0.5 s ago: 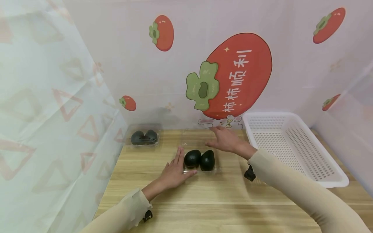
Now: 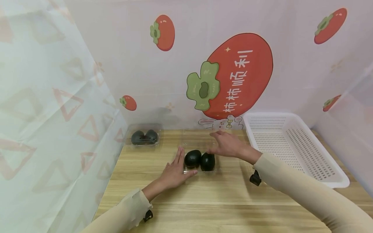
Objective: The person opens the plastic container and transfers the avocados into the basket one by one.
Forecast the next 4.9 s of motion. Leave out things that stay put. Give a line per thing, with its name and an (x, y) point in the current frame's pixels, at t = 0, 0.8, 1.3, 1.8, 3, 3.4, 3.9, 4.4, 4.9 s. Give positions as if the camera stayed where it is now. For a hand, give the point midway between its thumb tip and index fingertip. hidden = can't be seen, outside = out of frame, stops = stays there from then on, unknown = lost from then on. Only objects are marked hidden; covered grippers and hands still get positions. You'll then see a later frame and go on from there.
right hand: (209, 143) (206, 155) (206, 159) (205, 161) (203, 164) (203, 164) (202, 163) (202, 160) (202, 158)

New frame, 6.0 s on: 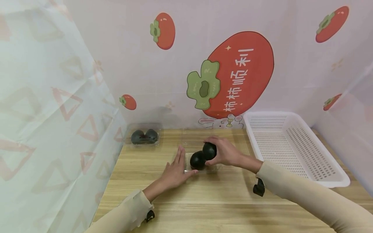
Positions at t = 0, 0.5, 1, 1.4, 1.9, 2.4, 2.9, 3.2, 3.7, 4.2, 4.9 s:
dark green avocado: (210, 151) (215, 151) (220, 149) (226, 143) (234, 132) (242, 125) (251, 119) (256, 118) (261, 119) (263, 122) (263, 126)
right hand: (204, 154) (208, 154) (214, 152) (219, 147) (227, 135) (236, 127) (245, 120) (250, 119) (256, 120) (258, 123) (259, 128)

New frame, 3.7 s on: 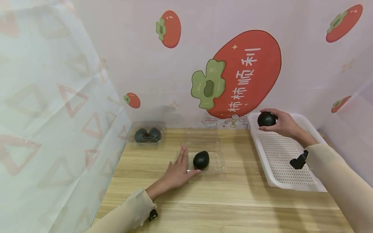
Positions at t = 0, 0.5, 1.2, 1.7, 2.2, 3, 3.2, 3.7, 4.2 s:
dark green avocado: (266, 120) (269, 123) (269, 128) (269, 131) (267, 133) (264, 135) (264, 136) (266, 137) (269, 140)
right hand: (261, 121) (263, 124) (264, 129) (264, 133) (263, 136) (260, 139) (261, 139) (262, 139) (264, 139)

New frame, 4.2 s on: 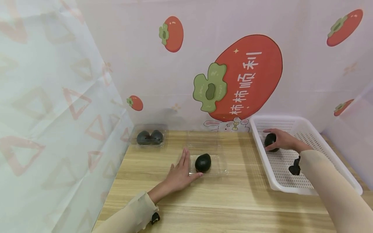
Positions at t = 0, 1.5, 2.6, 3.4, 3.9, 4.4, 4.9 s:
right hand: (266, 142) (266, 133) (250, 130) (233, 139) (228, 141) (222, 145) (216, 148)

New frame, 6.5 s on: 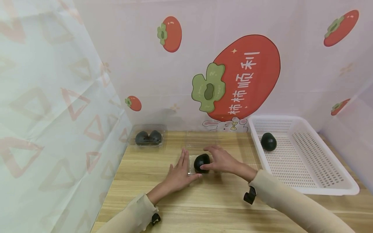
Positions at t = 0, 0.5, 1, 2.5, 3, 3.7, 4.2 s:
right hand: (202, 159) (201, 161) stops

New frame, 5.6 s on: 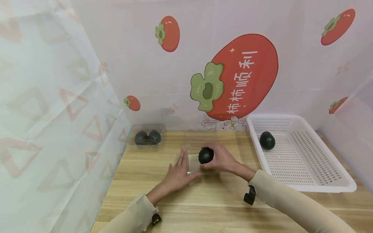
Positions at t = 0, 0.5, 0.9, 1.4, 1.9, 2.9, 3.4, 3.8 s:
dark green avocado: (206, 155) (210, 154) (213, 152) (219, 149) (224, 147) (235, 142) (240, 140) (245, 139)
right hand: (202, 158) (204, 155) (208, 155) (213, 152) (219, 150) (230, 144) (235, 142) (240, 142)

